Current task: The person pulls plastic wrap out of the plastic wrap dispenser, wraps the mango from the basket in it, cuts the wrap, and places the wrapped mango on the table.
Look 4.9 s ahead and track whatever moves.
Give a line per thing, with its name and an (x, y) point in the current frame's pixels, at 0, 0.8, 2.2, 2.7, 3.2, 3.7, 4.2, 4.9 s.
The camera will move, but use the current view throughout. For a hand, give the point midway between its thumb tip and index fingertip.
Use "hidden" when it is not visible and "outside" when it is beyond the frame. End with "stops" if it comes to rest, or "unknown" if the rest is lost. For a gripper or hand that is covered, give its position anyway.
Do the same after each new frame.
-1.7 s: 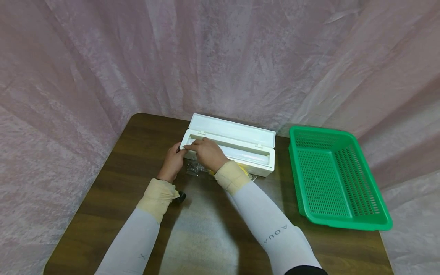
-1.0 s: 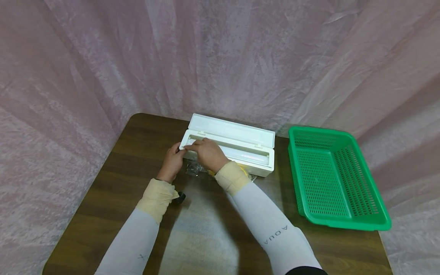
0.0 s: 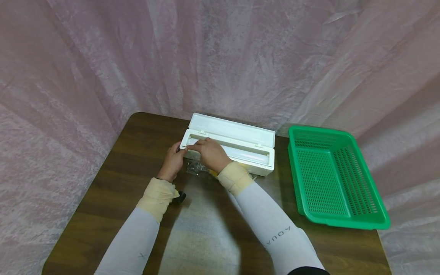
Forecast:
small green slide cutter of the dispenser: (187, 147) (189, 148) (195, 149) (196, 149) (199, 150) (202, 150) (207, 151) (212, 152)
right hand: (193, 151) (194, 151) (201, 151) (203, 150) (205, 151) (208, 151) (213, 152) (218, 153)

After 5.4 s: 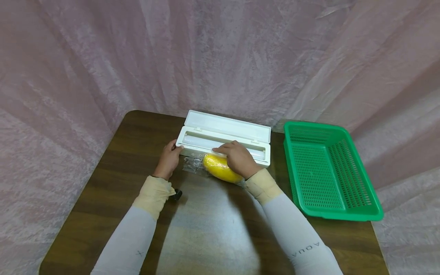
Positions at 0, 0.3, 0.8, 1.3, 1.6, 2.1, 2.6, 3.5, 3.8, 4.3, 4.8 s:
small green slide cutter of the dispenser: (214, 150) (217, 151) (220, 152) (222, 152) (224, 153) (230, 154) (235, 155) (242, 156) (244, 157) (248, 157) (253, 158)
right hand: (220, 151) (223, 151) (226, 153) (228, 153) (230, 154) (235, 155) (240, 157) (246, 158) (248, 159) (252, 160) (256, 161)

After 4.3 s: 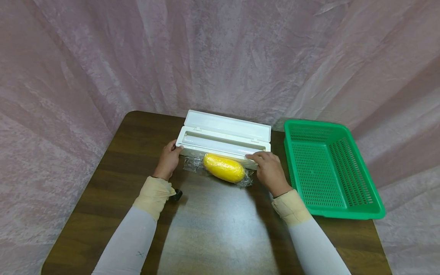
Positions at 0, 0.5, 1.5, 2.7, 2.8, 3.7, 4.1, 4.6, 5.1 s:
small green slide cutter of the dispenser: (247, 157) (253, 158) (261, 159) (265, 159) stops
left hand: (179, 143) (179, 143) (179, 143) (179, 142) (179, 142) (207, 161) (212, 168) (216, 169) (218, 170)
right hand: (252, 159) (256, 160) (262, 161) (263, 160) (262, 160) (233, 170) stops

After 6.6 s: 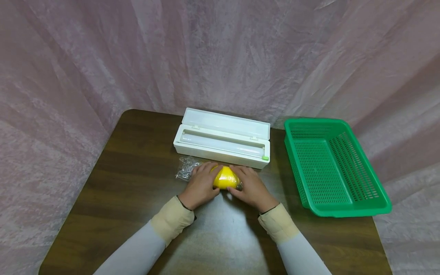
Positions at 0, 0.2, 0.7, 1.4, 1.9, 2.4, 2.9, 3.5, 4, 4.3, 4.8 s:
left hand: (219, 177) (220, 177) (223, 179) (222, 175) (226, 175) (227, 178) (227, 179) (227, 179) (225, 179) (225, 180) (228, 182)
right hand: (227, 176) (227, 177) (226, 179) (250, 171) (238, 172) (243, 165) (247, 165) (239, 167) (225, 170) (225, 170) (236, 167)

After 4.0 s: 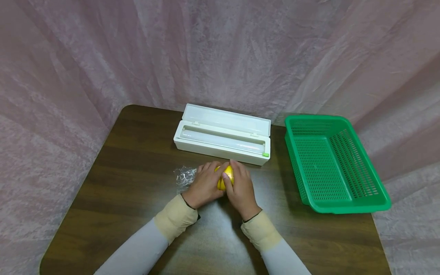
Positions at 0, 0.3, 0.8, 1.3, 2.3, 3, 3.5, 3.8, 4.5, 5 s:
yellow mango in clear plastic wrap: (221, 177) (221, 179) (224, 180) (224, 182) (232, 173) (226, 166) (217, 172) (216, 175) (218, 181) (219, 183)
left hand: (225, 176) (225, 177) (228, 178) (228, 180) (191, 152) (210, 161) (211, 159) (209, 158) (207, 161) (216, 171)
right hand: (225, 166) (225, 167) (236, 164) (231, 169) (247, 164) (240, 161) (231, 165) (229, 166) (229, 169) (229, 170)

